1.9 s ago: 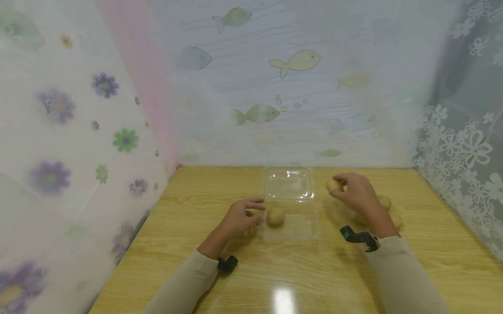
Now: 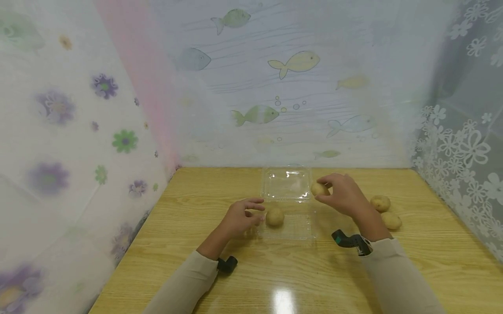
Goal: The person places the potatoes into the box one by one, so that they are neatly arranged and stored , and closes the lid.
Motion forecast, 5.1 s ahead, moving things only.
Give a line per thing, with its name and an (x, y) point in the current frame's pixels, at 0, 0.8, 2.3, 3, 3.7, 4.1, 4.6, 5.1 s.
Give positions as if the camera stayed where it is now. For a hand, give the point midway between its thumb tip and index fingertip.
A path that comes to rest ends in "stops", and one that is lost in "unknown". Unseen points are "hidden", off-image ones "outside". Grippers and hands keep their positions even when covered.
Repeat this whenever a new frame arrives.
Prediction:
small yellow potato: (319, 189) (312, 193) (304, 199) (301, 205) (297, 210) (296, 212) (295, 215) (294, 217)
right hand: (315, 190) (308, 194) (300, 201) (296, 206) (293, 210) (292, 212) (290, 216) (290, 218)

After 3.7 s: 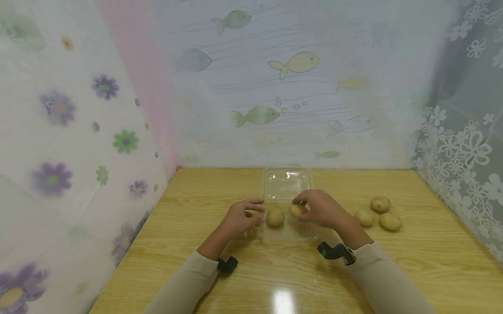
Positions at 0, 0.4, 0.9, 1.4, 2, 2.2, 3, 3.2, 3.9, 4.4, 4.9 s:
right hand: (293, 210) (292, 213) (291, 216) (290, 219) (289, 220) (289, 220) (291, 222) (289, 219) stops

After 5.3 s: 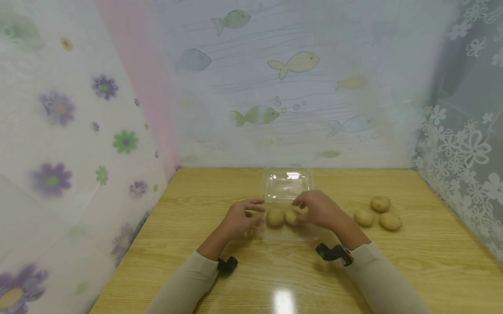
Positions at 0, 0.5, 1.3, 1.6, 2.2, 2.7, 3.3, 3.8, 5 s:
right hand: (291, 213) (293, 203) (307, 191) (313, 189) (325, 186) (336, 185) (347, 185) (354, 185) (366, 190)

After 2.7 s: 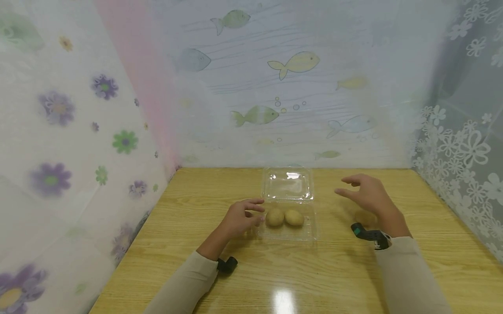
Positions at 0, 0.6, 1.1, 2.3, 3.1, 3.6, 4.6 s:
right hand: (335, 185) (347, 185) (354, 185) (366, 190) (371, 196) stops

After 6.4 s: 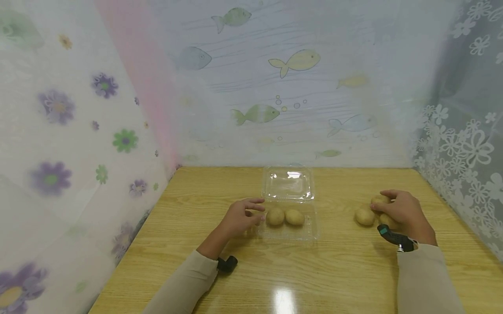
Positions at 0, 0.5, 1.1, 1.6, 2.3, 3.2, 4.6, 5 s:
small yellow potato: (380, 202) (379, 202) (374, 202) (373, 202) (373, 200) (367, 194) (354, 191) (350, 191)
right hand: (372, 199) (370, 197) (368, 194) (367, 196) (366, 195) (360, 190) (349, 186) (345, 186)

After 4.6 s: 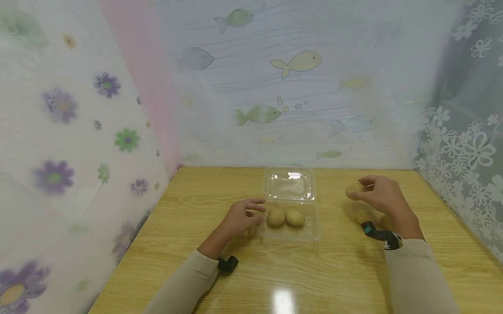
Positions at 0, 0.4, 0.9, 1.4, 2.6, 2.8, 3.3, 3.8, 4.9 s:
small yellow potato: (355, 192) (351, 192) (346, 192) (342, 192) (334, 194) (332, 193) (327, 195) (325, 195) (320, 196)
right hand: (350, 187) (346, 187) (341, 188) (338, 188) (329, 189) (327, 190) (323, 191) (320, 192) (314, 193)

